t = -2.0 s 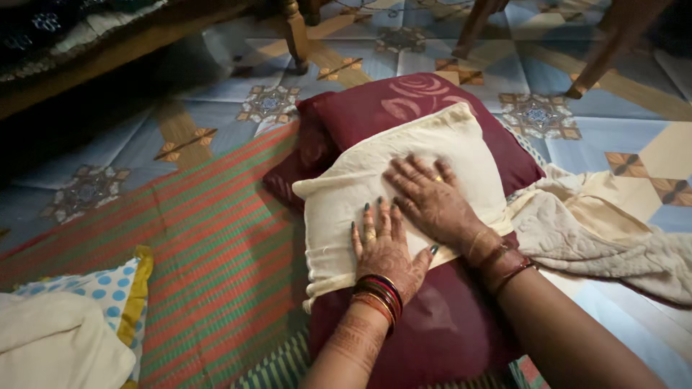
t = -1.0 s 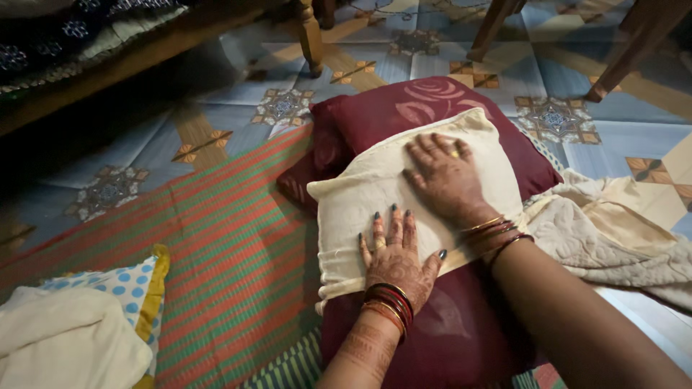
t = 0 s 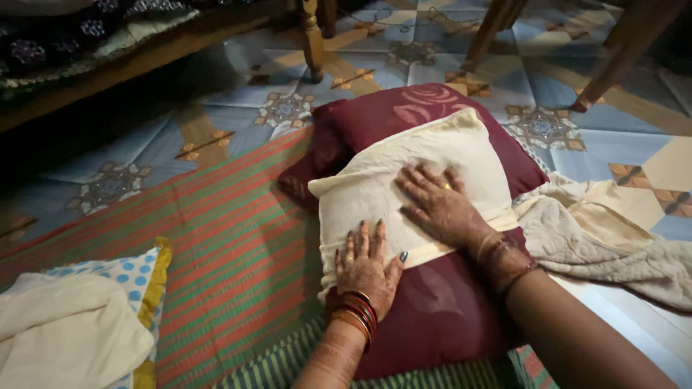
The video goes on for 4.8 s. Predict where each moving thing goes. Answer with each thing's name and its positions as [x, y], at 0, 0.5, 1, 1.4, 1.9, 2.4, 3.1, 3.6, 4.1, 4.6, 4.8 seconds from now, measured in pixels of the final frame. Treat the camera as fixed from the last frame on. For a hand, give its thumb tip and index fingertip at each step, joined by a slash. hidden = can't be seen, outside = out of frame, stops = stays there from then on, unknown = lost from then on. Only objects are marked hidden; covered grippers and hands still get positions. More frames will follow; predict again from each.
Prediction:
left hand: [401, 257]/[379, 219] [329, 278]/[321, 262] [315, 285]/[314, 244] [330, 278]/[319, 253] [336, 264]/[331, 248] [318, 268]/[306, 255] [313, 263]/[311, 258] [317, 264]/[316, 263] [336, 278]/[342, 274] [329, 276]/[324, 262] [326, 269]/[325, 266]
right hand: [404, 213]/[399, 180] [434, 194]/[447, 160] [357, 293]/[355, 241] [339, 290]/[341, 271] [335, 290]/[341, 255] [341, 282]/[338, 271] [323, 298]/[336, 266] [318, 281]/[340, 268] [337, 256]/[341, 240] [343, 276]/[347, 271] [341, 282]/[339, 272]

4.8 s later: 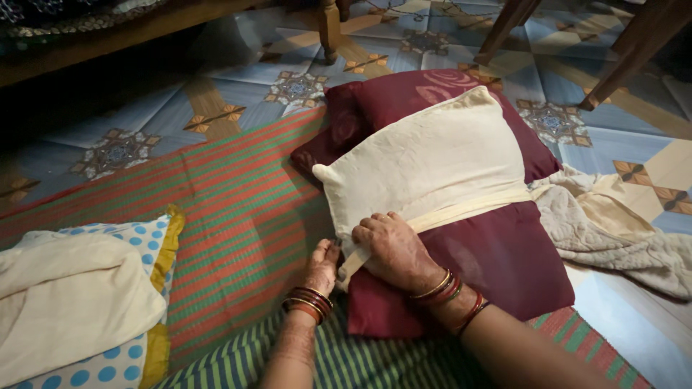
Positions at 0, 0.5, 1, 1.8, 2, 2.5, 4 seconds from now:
left hand: [336, 244]/[335, 242] [341, 241]/[353, 244] [340, 236]/[349, 238] [335, 231]/[334, 225] [354, 225]/[346, 197] [430, 250]/[408, 200] [457, 244]/[431, 200]
right hand: [362, 251]/[360, 241] [363, 251]/[356, 239] [361, 251]/[357, 236] [367, 240]/[361, 221] [412, 209]/[401, 195] [465, 223]/[458, 215] [441, 149]/[454, 119]

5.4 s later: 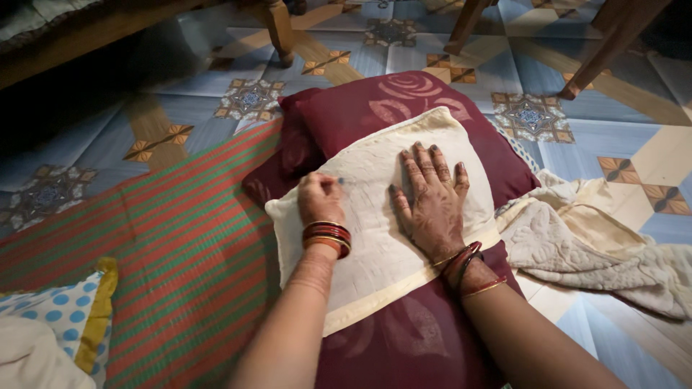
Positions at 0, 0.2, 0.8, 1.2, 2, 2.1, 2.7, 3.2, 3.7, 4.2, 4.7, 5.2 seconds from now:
left hand: [334, 180]/[330, 177] [320, 180]/[314, 179] [348, 193]/[333, 181] [422, 251]/[390, 205] [423, 252]/[393, 204] [423, 252]/[392, 205] [422, 256]/[394, 209] [418, 256]/[389, 208] [421, 260]/[393, 212] [454, 274]/[446, 241] [479, 278]/[471, 273] [474, 288]/[457, 262]
right hand: [394, 189]/[407, 151] [394, 190]/[406, 151] [395, 190]/[406, 152] [405, 187]/[406, 157] [447, 157]/[451, 137] [456, 166]/[463, 144] [418, 182]/[425, 147] [483, 208]/[500, 187] [447, 230]/[451, 190] [493, 268]/[503, 226] [494, 241]/[490, 226] [514, 267]/[498, 243]

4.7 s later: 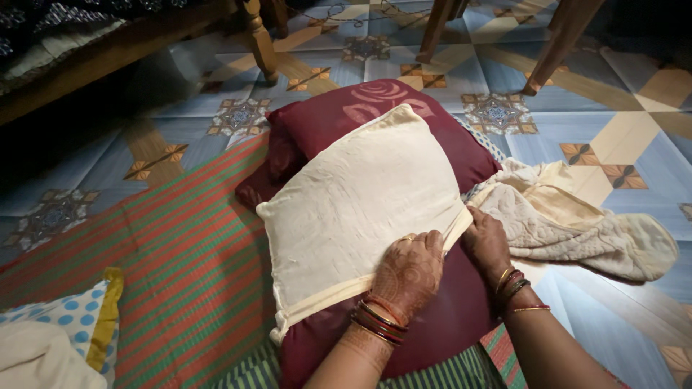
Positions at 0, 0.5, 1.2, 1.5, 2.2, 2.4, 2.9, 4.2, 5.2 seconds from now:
cream cushion cover: [362, 211] [366, 211] [362, 210] [361, 210] [361, 209] [357, 209] [358, 208] [356, 208] [363, 193]
left hand: [440, 250]/[435, 247] [437, 259]/[422, 238] [432, 257]/[404, 213] [430, 258]/[402, 216] [430, 262]/[404, 221] [429, 260]/[404, 219] [422, 271]/[407, 239] [372, 263]/[374, 235] [286, 285]/[278, 268]
right hand: [462, 224]/[459, 210] [483, 247]/[469, 227] [406, 201]/[400, 165] [442, 187]/[453, 163] [393, 174]/[396, 141] [421, 167]/[431, 138] [378, 194]/[373, 162] [408, 188]/[417, 153] [431, 230]/[438, 192]

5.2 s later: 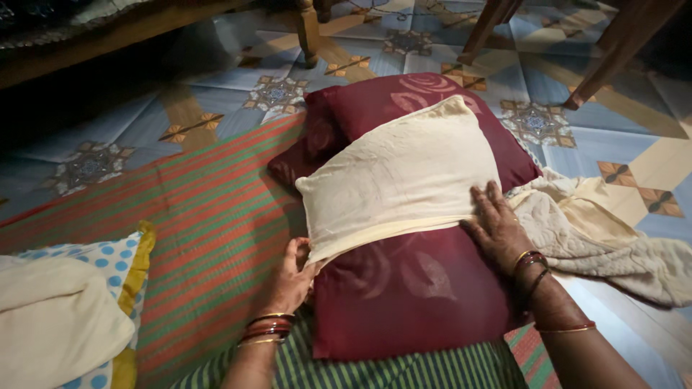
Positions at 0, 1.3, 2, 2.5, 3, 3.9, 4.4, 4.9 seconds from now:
left hand: [318, 261]/[310, 244] [323, 264]/[312, 242] [322, 258]/[304, 227] [320, 255]/[306, 227] [315, 252]/[309, 229] [301, 252]/[297, 218] [299, 259]/[304, 235] [320, 275]/[308, 254]
right hand: [466, 223]/[476, 187] [510, 248]/[511, 232] [334, 354]/[315, 301] [335, 312]/[343, 254] [350, 334]/[333, 279] [332, 284]/[322, 243] [343, 284]/[341, 232] [347, 276]/[344, 262]

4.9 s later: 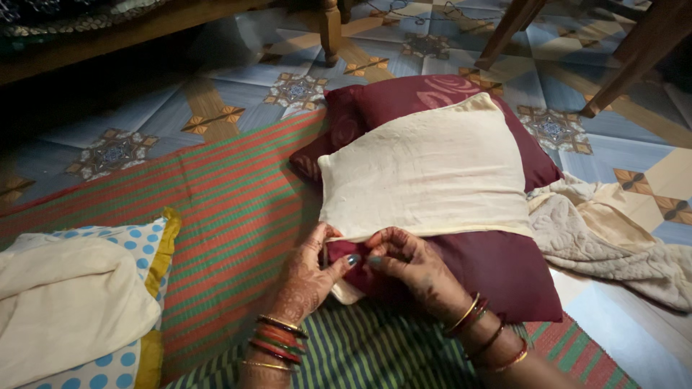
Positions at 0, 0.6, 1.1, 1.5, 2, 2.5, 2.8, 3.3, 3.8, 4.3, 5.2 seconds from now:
maroon floral cushion: [449, 270] [432, 272] [444, 274] [441, 267] [446, 228] [452, 214] [446, 223] [447, 226] [447, 233] [434, 248] [420, 252]
left hand: [351, 259]/[339, 239] [349, 263]/[334, 240] [415, 272]/[385, 223] [500, 310]/[510, 237] [483, 230]/[473, 185] [466, 215]/[460, 172] [472, 226]/[465, 185] [474, 230]/[470, 187] [468, 241]/[472, 192] [482, 261]/[485, 207] [510, 270]/[498, 248]
right hand: [379, 261]/[375, 248] [495, 213]/[497, 204] [532, 249]/[526, 238] [547, 220]/[538, 210] [520, 244]/[518, 230] [555, 215]/[540, 213] [552, 221]/[562, 212] [507, 255]/[497, 236] [543, 231]/[546, 220] [546, 234]/[544, 219] [530, 226]/[524, 223]

